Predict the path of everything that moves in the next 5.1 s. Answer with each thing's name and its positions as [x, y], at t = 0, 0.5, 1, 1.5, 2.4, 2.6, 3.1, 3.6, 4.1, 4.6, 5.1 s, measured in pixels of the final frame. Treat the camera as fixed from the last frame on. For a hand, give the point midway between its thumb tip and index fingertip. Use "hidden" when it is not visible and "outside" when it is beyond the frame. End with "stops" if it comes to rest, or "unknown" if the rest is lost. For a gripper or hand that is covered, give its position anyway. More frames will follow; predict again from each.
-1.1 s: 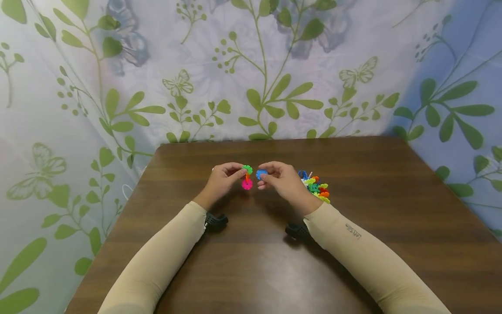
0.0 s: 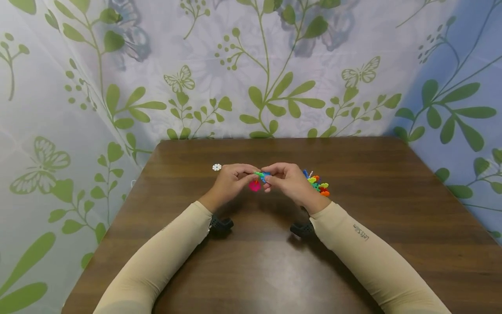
blue snowflake disc: [264, 177] hidden hidden hidden hidden hidden hidden hidden [271, 179] stops
white snowflake disc: [217, 167] [217, 167] [225, 170] [251, 167] [253, 171] [254, 172] [253, 173] [253, 175] hidden hidden hidden
left hand: [262, 176] [234, 159] [230, 169] [256, 168] [258, 174] [259, 176] [258, 175] [258, 173] [266, 183] stops
right hand: [266, 174] [270, 168] [270, 170] [272, 175] [272, 175] [270, 175] [268, 176] [268, 178] [264, 181] [271, 183] [324, 161]

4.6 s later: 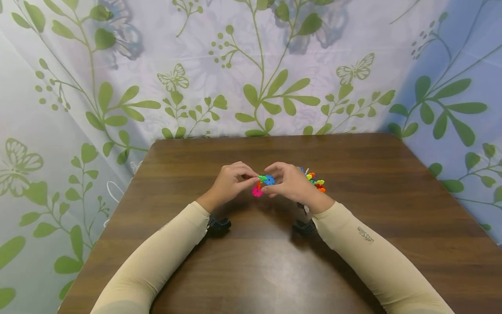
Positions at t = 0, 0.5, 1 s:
right hand: [267, 181] [320, 159] [324, 183]

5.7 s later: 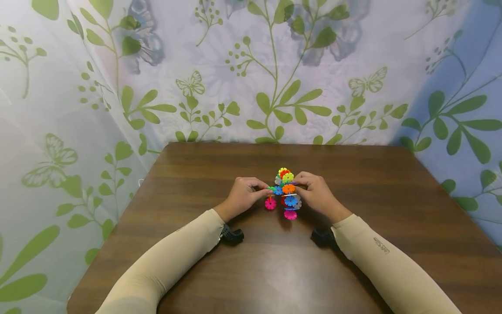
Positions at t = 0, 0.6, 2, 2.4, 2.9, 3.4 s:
small green, orange and pink snowflake block assembly: [271, 197] [278, 205] [284, 206] [285, 203] [288, 204] [281, 203]
large multicolored snowflake block structure: [288, 192] [293, 192] [285, 186] [285, 184] stops
left hand: [275, 192] [275, 190] [278, 182] [277, 182] [279, 183] [276, 179]
right hand: [294, 188] [300, 188] [306, 172] [304, 173] [302, 179] [297, 183]

